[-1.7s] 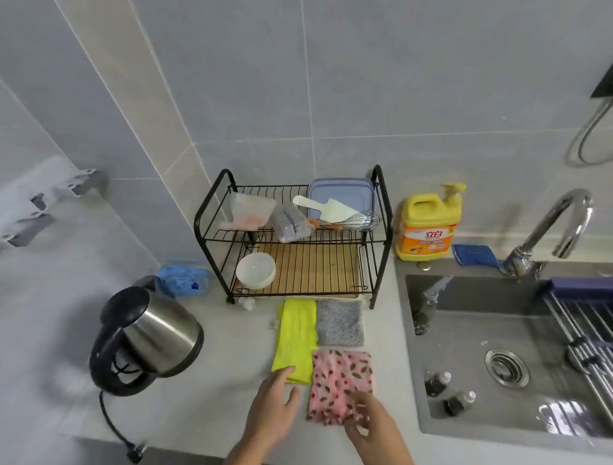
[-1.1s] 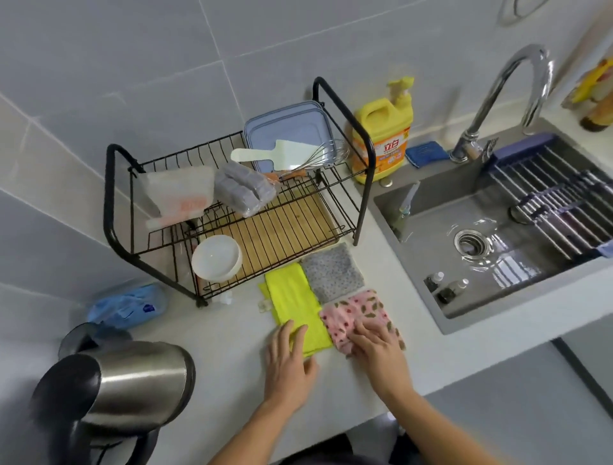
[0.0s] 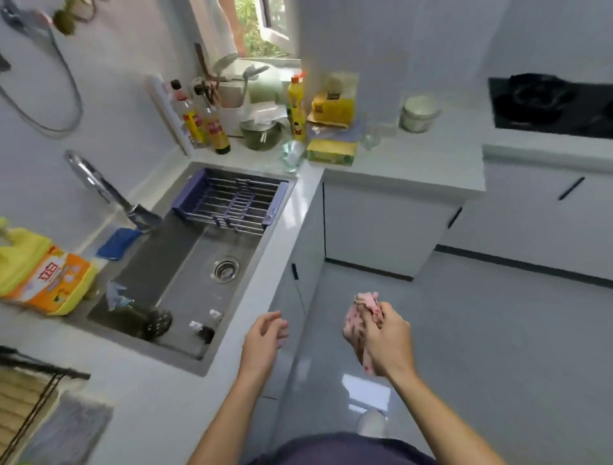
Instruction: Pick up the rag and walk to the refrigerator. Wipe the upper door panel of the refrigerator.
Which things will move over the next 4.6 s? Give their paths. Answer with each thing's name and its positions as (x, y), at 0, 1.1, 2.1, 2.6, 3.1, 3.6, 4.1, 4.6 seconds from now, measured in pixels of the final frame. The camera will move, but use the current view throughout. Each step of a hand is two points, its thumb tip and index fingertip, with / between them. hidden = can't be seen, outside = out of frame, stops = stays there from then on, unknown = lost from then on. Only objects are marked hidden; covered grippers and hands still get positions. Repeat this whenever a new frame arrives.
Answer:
pink patterned rag: (363, 329) (594, 288) outside outside outside outside hidden hidden
left hand: (278, 325)/(283, 319) (525, 211)/(528, 231) outside outside outside outside unknown
right hand: (365, 308)/(371, 326) outside outside outside outside unknown

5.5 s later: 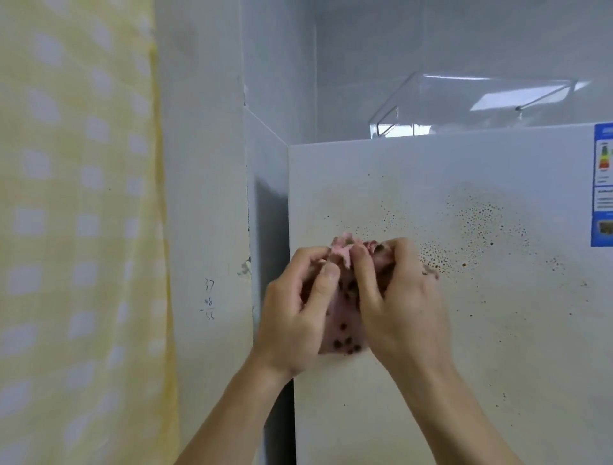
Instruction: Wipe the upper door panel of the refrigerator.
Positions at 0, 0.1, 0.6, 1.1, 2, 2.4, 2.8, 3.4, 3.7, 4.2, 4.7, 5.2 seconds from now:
pink patterned rag: (350, 292) (350, 260) (335, 201) (338, 196) (325, 255) (332, 180) (335, 273) (363, 234) (384, 213) (379, 249) (433, 167) (470, 203)
left hand: (331, 264)/(343, 257) (293, 242)/(305, 240) (248, 216)/(241, 194) (247, 217)/(241, 193) (250, 225)/(240, 194) (248, 227)/(239, 195) (252, 226)/(248, 195) (307, 232)/(304, 206) (314, 237)/(307, 208) (315, 235)/(313, 207) (320, 234)/(318, 208) (350, 237)/(352, 210)
right hand: (358, 247)/(375, 260) (348, 223)/(368, 222) (317, 203)/(343, 189) (307, 209)/(317, 168) (300, 262)/(306, 221) (322, 179)/(322, 156) (325, 284)/(317, 250) (359, 242)/(347, 207) (391, 214)/(379, 202) (391, 248)/(379, 245) (451, 168)/(440, 157) (487, 202)/(485, 188)

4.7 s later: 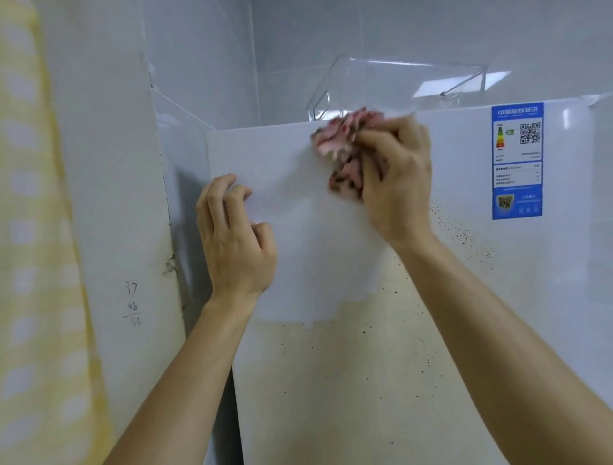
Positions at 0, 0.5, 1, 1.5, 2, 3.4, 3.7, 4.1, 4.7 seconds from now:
pink patterned rag: (352, 151) (390, 185) (400, 260) (435, 151) (475, 180) (530, 209) (538, 147) (535, 279) (470, 291)
left hand: (246, 224)/(244, 198) (278, 226)/(279, 198) (301, 227)/(303, 197) (320, 224)/(312, 190) (333, 222)/(319, 186) (390, 227)/(386, 189) stops
right hand: (369, 151)/(358, 140) (404, 183)/(402, 170) (413, 255)/(403, 243) (456, 152)/(451, 149) (497, 178)/(491, 172) (546, 217)/(533, 196) (553, 161)/(549, 129) (540, 295)/(547, 259) (498, 291)/(493, 288)

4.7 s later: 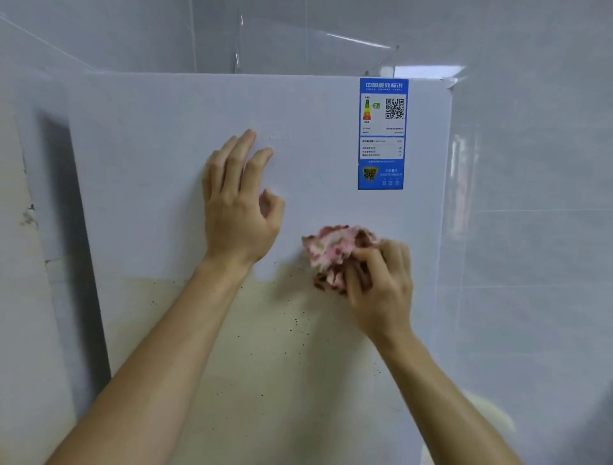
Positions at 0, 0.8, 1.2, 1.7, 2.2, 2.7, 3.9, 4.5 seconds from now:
pink patterned rag: (338, 256) (270, 242) (237, 166) (239, 133) (168, 229) (123, 256) (98, 263) (147, 261)
left hand: (263, 190)/(262, 151) (189, 202)/(177, 162) (151, 204)/(133, 161) (150, 206)/(128, 165) (101, 198)/(100, 163) (83, 198)/(76, 160) (28, 203)/(21, 164) (91, 211)/(89, 173)
right hand: (360, 256)/(357, 254) (286, 241)/(288, 230) (255, 172)/(253, 151) (259, 131)/(256, 115) (190, 221)/(183, 209) (123, 255)/(115, 252) (120, 260)/(107, 248) (175, 253)/(164, 242)

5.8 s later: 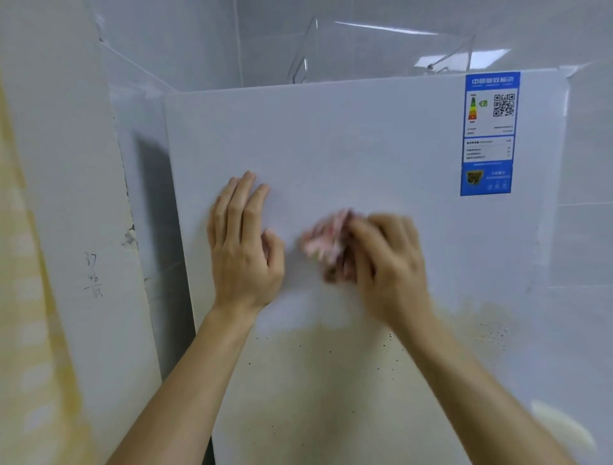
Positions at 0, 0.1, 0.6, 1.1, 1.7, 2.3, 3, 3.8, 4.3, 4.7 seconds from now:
pink patterned rag: (333, 245) (336, 296) (383, 185) (421, 188) (429, 283) (478, 309) (514, 333) (439, 335) (409, 309) (411, 209)
left hand: (260, 228)/(256, 185) (273, 230)/(269, 187) (280, 230)/(279, 190) (312, 236)/(311, 196) (354, 231)/(354, 192) (407, 231)/(393, 184) (408, 231)/(402, 184) (396, 237)/(396, 186) (359, 238)/(358, 199) (321, 246)/(318, 201)
right hand: (364, 235)/(356, 221) (362, 285)/(353, 273) (417, 175)/(410, 161) (454, 178)/(443, 166) (456, 272)/(443, 262) (509, 300)/(494, 294) (539, 332)/(528, 317) (463, 322)/(457, 316) (435, 300)/(431, 293) (444, 201)/(439, 191)

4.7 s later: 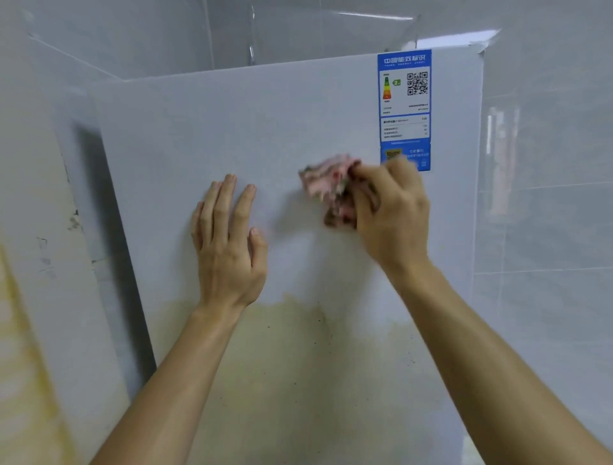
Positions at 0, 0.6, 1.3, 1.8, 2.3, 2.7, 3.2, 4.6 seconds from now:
pink patterned rag: (332, 189) (263, 290) (223, 292) (187, 318) (157, 226) (139, 311) (132, 347) (219, 317)
left hand: (250, 226)/(244, 183) (187, 232)/(183, 193) (153, 245)/(153, 210) (140, 248)/(141, 214) (99, 254)/(94, 216) (86, 264)/(74, 226) (72, 262)/(76, 226) (161, 267)/(158, 232)
right hand: (362, 180)/(358, 171) (287, 276)/(284, 275) (244, 279)/(244, 274) (214, 305)/(206, 301) (188, 218)/(178, 212) (158, 304)/(156, 301) (149, 347)/(143, 335) (253, 310)/(243, 304)

